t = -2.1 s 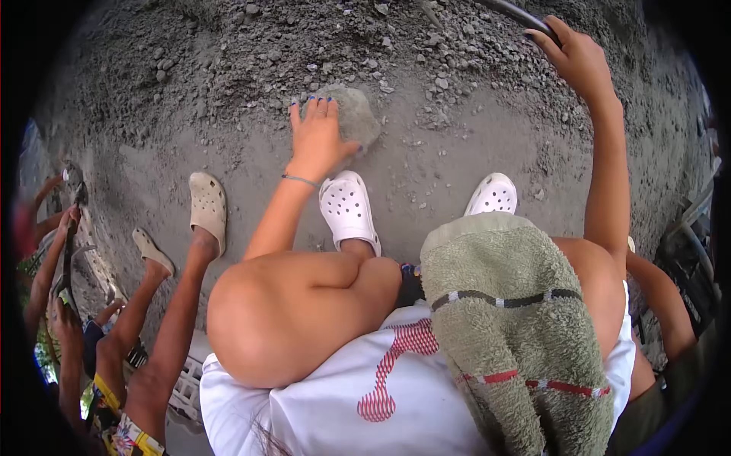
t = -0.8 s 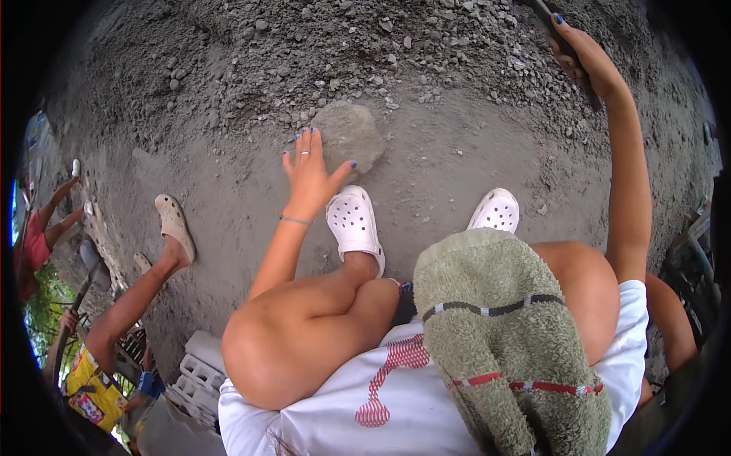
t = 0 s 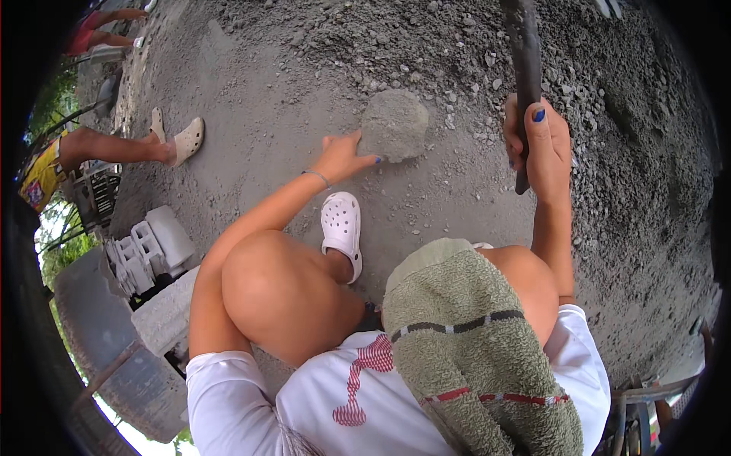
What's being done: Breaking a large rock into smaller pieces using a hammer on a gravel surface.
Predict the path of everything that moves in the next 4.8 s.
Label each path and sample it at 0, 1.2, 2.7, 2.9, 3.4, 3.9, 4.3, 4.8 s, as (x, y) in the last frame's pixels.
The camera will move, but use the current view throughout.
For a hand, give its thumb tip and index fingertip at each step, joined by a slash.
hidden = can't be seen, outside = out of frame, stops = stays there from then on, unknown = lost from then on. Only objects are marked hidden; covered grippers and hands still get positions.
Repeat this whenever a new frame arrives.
claw hammer: (524, 51) (499, 57) (532, 155) (529, 173) (610, 181) (530, 131) (504, 154) (500, 162)
small gray stone: hidden hidden (360, 172) (436, 132) (462, 133) stops
left hand: (375, 162)/(361, 136) (379, 156)/(368, 131) (405, 161)/(406, 159) (459, 125)/(455, 116) (407, 142)/(399, 96) stops
right hand: (524, 104)/(508, 125) (498, 107)/(488, 131) (520, 195)/(507, 212) (513, 215)/(503, 228) (567, 218)/(586, 189) (517, 173)/(524, 179) (504, 184)/(512, 190) (504, 190)/(512, 194)

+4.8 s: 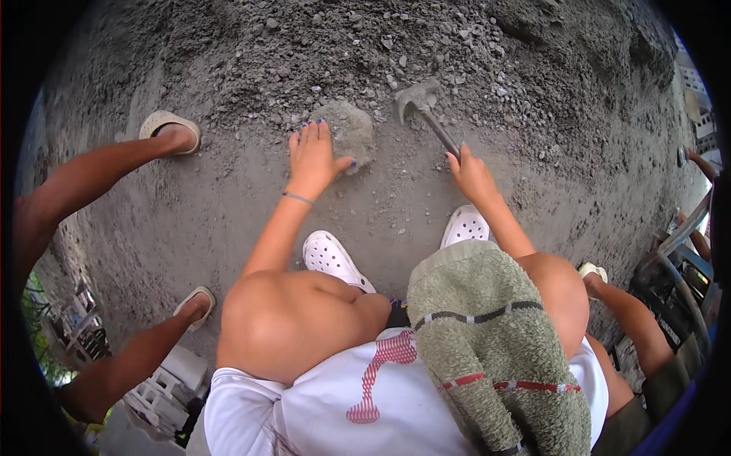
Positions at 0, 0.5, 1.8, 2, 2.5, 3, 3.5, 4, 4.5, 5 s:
claw hammer: (437, 129) (483, 104) (428, 131) (433, 123) (436, 150) (480, 131) (428, 105) (415, 134) (448, 135) (502, 178)
right hand: (454, 150)/(462, 151) (464, 145)/(471, 143) (448, 154)/(458, 153) (450, 146)/(462, 149) (457, 172)/(467, 169) (475, 169)/(482, 163) (452, 153)/(465, 153) (440, 164)/(452, 165) (464, 163)/(475, 165) (517, 204)/(526, 210)

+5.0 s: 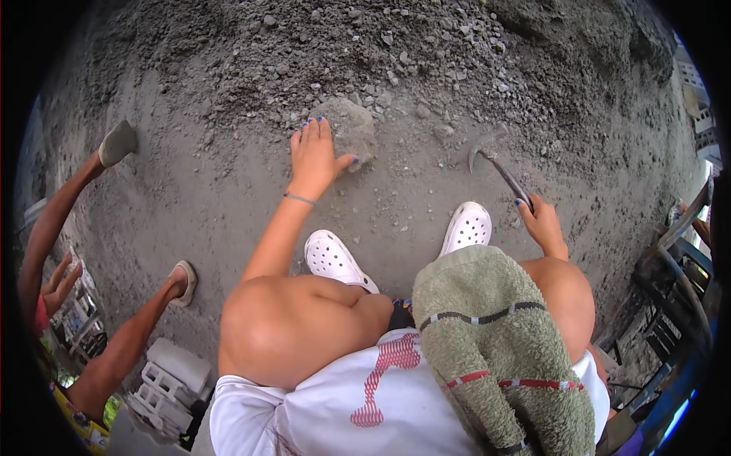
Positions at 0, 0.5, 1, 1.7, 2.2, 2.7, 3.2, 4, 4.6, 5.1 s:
claw hammer: (505, 176) (458, 78) (414, 147) (423, 119) (425, 135) (446, 111) (409, 59) (403, 46) (394, 79) (405, 105)
right hand: (520, 202)/(528, 207) (477, 126)/(485, 134) (437, 176)/(451, 175) (448, 150)/(459, 156) (445, 154)/(457, 157) (450, 149)/(457, 148) (455, 110)/(460, 112) (437, 119)/(436, 108) (430, 132)/(438, 124) (430, 135)/(440, 142)

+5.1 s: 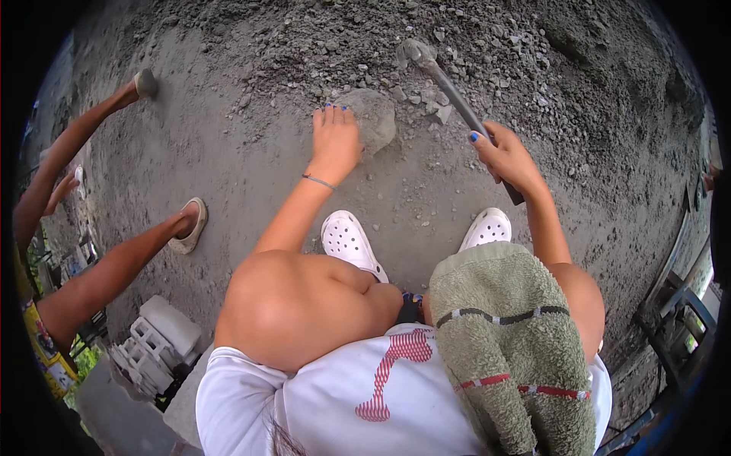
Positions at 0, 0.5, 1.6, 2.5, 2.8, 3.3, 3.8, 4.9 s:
claw hammer: (453, 100) (439, 122) (437, 120) (458, 98) (488, 131) (543, 122) (516, 96) (482, 124)
right hand: (474, 134)/(481, 143) (457, 150)/(463, 160) (447, 146)/(454, 155) (486, 147)/(491, 157) (496, 164)/(499, 174) (518, 164)/(510, 169) (511, 156)/(510, 167) (498, 169)/(502, 182)

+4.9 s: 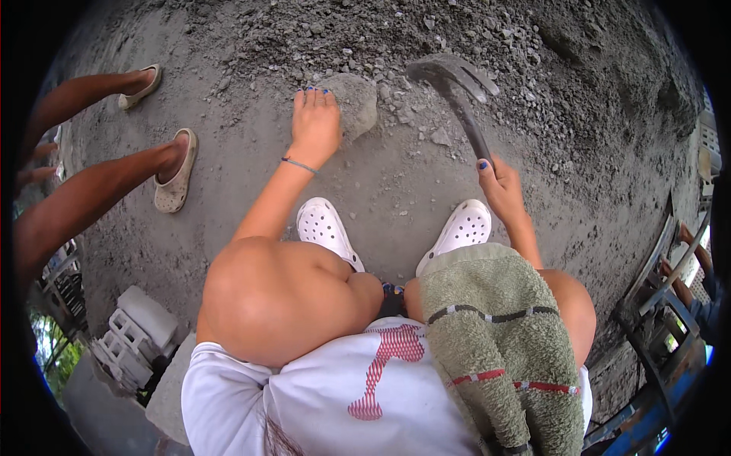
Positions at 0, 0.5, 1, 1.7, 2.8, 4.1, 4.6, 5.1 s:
claw hammer: (464, 115) (469, 114) (423, 142) (476, 116) (468, 138) (479, 122) (460, 132) (453, 130)
right hand: (479, 161)/(482, 175) (479, 154)/(485, 169) (447, 170)/(458, 177) (487, 158)/(487, 178) (484, 168)/(498, 177) (487, 163)/(488, 185) (474, 163)/(485, 173) (466, 162)/(474, 176)

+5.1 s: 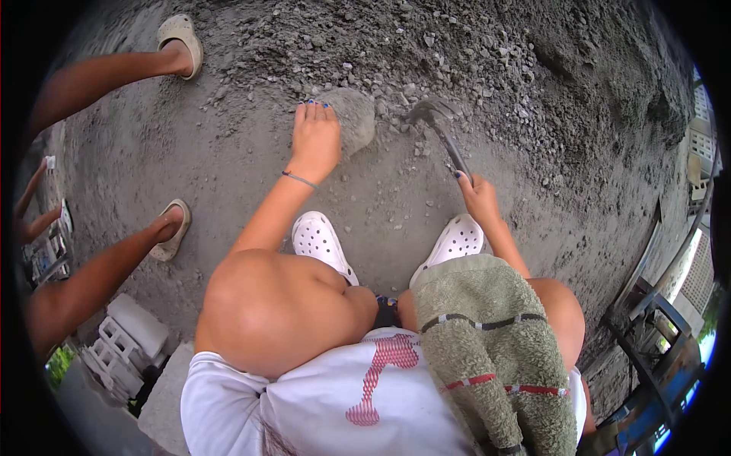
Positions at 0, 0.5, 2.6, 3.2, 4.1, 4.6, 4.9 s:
claw hammer: (447, 141) (437, 145) (526, 80) (477, 127) (472, 156) (443, 112) (429, 119)
right hand: (459, 173)/(466, 186) (450, 174)/(461, 185) (510, 129)/(497, 144) (486, 175)/(490, 184) (481, 188)/(491, 192) (452, 158)/(454, 163) (452, 154)/(463, 168)

